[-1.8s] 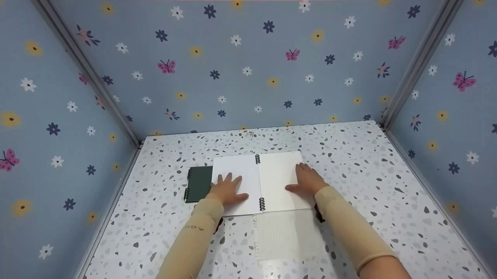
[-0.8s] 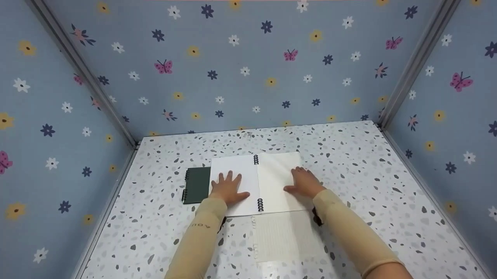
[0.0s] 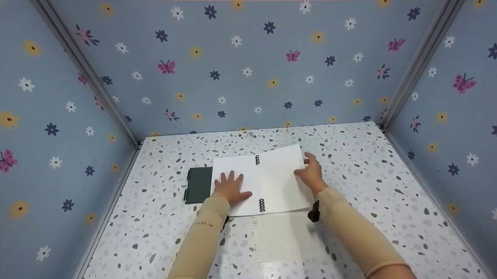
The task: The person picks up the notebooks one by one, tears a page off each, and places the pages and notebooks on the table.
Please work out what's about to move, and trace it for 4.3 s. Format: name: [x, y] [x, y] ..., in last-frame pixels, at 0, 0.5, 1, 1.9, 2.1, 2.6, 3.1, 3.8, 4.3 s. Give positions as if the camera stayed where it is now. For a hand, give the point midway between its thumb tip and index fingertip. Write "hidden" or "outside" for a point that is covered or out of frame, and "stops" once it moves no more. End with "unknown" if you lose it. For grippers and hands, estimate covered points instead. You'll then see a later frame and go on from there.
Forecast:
right hand: [294, 158] [292, 163] [296, 168] [296, 171] stops

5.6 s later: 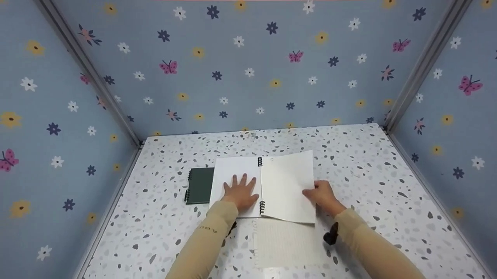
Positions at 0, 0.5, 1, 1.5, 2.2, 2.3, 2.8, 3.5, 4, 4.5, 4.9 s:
pale green spiral notebook: [261, 185] [261, 185] [261, 185] [261, 185] [261, 185] [261, 185] [261, 185] [261, 185] [263, 185] [266, 185] [276, 185]
white notebook page: [288, 187] [291, 188] [298, 188] [320, 189] [355, 187] stops
right hand: [300, 186] [303, 188] [311, 190] [330, 185] [366, 181] [367, 181] [367, 182] [361, 174] [323, 167] [288, 167] [262, 174]

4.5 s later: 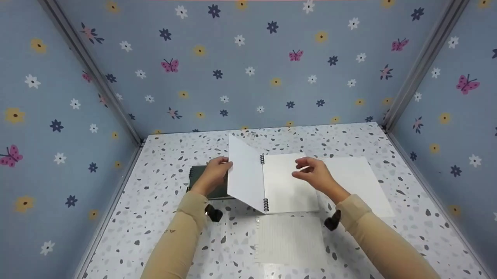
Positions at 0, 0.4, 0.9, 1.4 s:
pale green spiral notebook: [266, 182] [276, 182] [280, 180] [285, 177]
left hand: [228, 159] [251, 153] [261, 155] [266, 180]
right hand: [288, 164] [263, 171] [271, 173] [303, 179]

